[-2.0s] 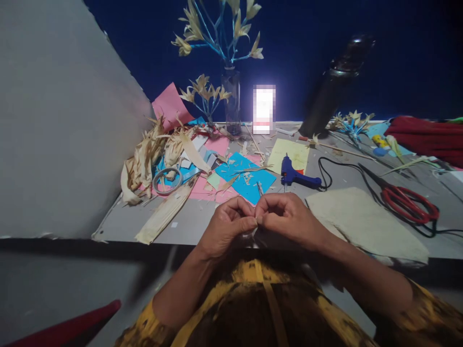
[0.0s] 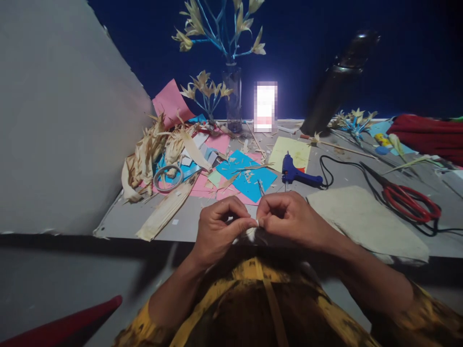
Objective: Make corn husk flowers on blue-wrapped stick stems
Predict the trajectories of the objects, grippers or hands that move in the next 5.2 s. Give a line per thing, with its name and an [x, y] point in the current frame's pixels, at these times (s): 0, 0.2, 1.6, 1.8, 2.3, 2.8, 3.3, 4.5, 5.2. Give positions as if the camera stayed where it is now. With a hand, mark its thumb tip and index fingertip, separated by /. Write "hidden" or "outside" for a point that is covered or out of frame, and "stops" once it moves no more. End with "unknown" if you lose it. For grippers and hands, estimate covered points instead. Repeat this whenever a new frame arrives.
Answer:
small strip of white tape: [258, 222] [257, 220] [255, 219] [255, 218] [252, 218] [250, 215] [247, 220] hidden hidden
left hand: [259, 221]/[248, 224] [258, 218]/[247, 221] [258, 219]/[248, 220] [256, 217]/[250, 218] [250, 217]/[248, 216] [242, 216]/[243, 210] [233, 220]/[236, 212] [176, 207]/[178, 201] [151, 209]/[152, 205]
right hand: [263, 225]/[265, 231] [263, 223]/[263, 228] [262, 222]/[262, 226] [261, 220]/[259, 223] [259, 218]/[257, 223] [259, 214]/[262, 220] [260, 219]/[264, 226] [235, 252]/[244, 253] [287, 187]/[295, 195]

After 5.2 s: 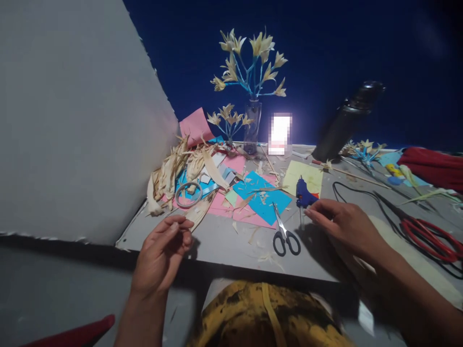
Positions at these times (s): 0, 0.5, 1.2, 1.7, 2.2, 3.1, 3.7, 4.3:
single corn husk flower: [263, 196] [252, 182] [259, 167] [275, 183] [252, 196] [251, 200] [247, 206] [243, 210]
left hand: [184, 226]/[182, 221] [216, 211]/[216, 209] [223, 200]/[222, 200] [262, 200]/[256, 194] [265, 208]/[257, 207] [262, 209]/[246, 193] [261, 211]/[238, 188] [264, 211]/[241, 187]
right hand: [307, 213]/[314, 222] [254, 183]/[256, 187] [253, 178]/[257, 182] [269, 203]/[270, 201] [264, 213]/[263, 212] [263, 208]/[265, 214] [265, 216]/[260, 218] [263, 215]/[261, 223]

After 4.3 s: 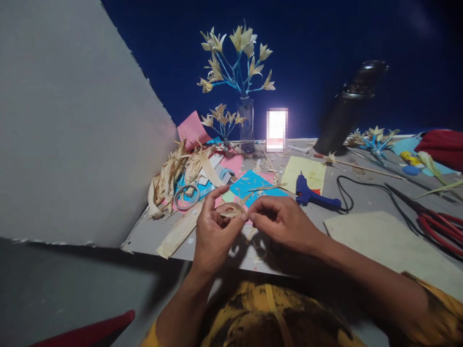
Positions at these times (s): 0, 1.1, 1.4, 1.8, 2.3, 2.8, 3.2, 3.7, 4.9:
single corn husk flower: [233, 211] [240, 209] [241, 208] [241, 209] [239, 209] [239, 209] [243, 210] [248, 205] [275, 189]
left hand: [250, 211]/[229, 188] [252, 216]/[229, 189] [251, 215]/[227, 189] [251, 218]/[220, 192] [249, 217]/[219, 191] [249, 214]/[217, 192] [251, 218]/[219, 194] [255, 214]/[232, 194] [250, 202]/[253, 193]
right hand: [251, 215]/[250, 223] [256, 217]/[257, 226] [253, 218]/[258, 230] [250, 221]/[260, 233] [251, 220]/[257, 231] [254, 219]/[251, 224] [255, 219]/[254, 229] [257, 218]/[261, 224] [273, 197]/[276, 209]

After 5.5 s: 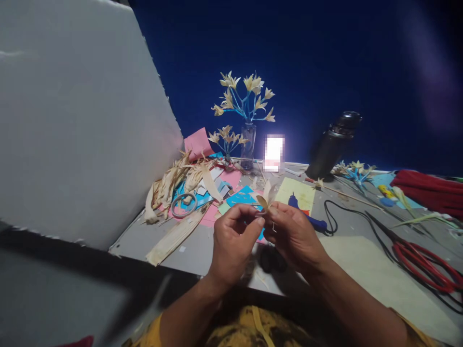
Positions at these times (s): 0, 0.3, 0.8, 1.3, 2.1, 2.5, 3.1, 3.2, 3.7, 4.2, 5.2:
single corn husk flower: [264, 200] [265, 201] [266, 202] [258, 207] [248, 250] [247, 247] [255, 254] [254, 254] [255, 240] [255, 226] [279, 230]
left hand: [264, 218]/[260, 218] [265, 222]/[261, 225] [259, 220]/[260, 226] [255, 217]/[255, 222] [257, 232]/[267, 209] [259, 240]/[258, 237] [258, 234]/[258, 240] [256, 234]/[257, 239] [261, 242]/[259, 249] [245, 234]/[261, 244] [265, 225]/[273, 225]
right hand: [267, 208]/[269, 220] [268, 206]/[271, 221] [266, 210]/[269, 224] [263, 215]/[269, 231] [257, 252]/[268, 258] [263, 247]/[272, 253] [255, 244]/[270, 245] [256, 244]/[269, 246] [262, 243]/[274, 243] [268, 228]/[264, 238] [271, 226]/[267, 230]

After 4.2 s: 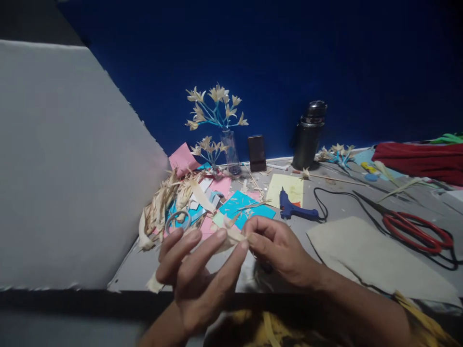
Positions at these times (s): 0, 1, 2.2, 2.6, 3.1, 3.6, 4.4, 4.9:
single corn husk flower: [236, 234] [262, 232] [257, 234] [256, 231] [253, 235] [259, 228] [264, 231] [265, 230]
left hand: [228, 245]/[243, 252] [247, 231]/[254, 230] [264, 242]/[258, 242] [263, 238]/[257, 235] [265, 244]/[258, 237] [260, 235]/[255, 232] [260, 232]/[257, 231] [264, 235]/[262, 232]
right hand: [246, 235]/[248, 244] [255, 230]/[253, 234] [267, 239]/[260, 239] [268, 235]/[259, 237] [276, 223]/[272, 226] [277, 225]/[272, 230] [268, 219]/[273, 233] [263, 236]/[263, 235]

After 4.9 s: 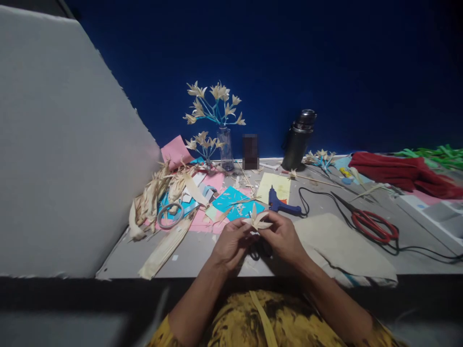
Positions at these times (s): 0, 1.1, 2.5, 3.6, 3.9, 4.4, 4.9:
single corn husk flower: [256, 222] [268, 241] [256, 242] [263, 244] [264, 249] [263, 255] [264, 237]
left hand: [256, 226]/[253, 224] [271, 252]/[265, 246] [257, 241]/[255, 249] [262, 236]/[256, 243] [264, 238]/[262, 241] [267, 239]/[263, 245] [260, 238]/[260, 233]
right hand: [255, 227]/[254, 227] [273, 251]/[274, 257] [262, 241]/[263, 246] [269, 247]/[267, 250] [267, 252]/[270, 257] [268, 257]/[266, 260] [265, 241]/[263, 243]

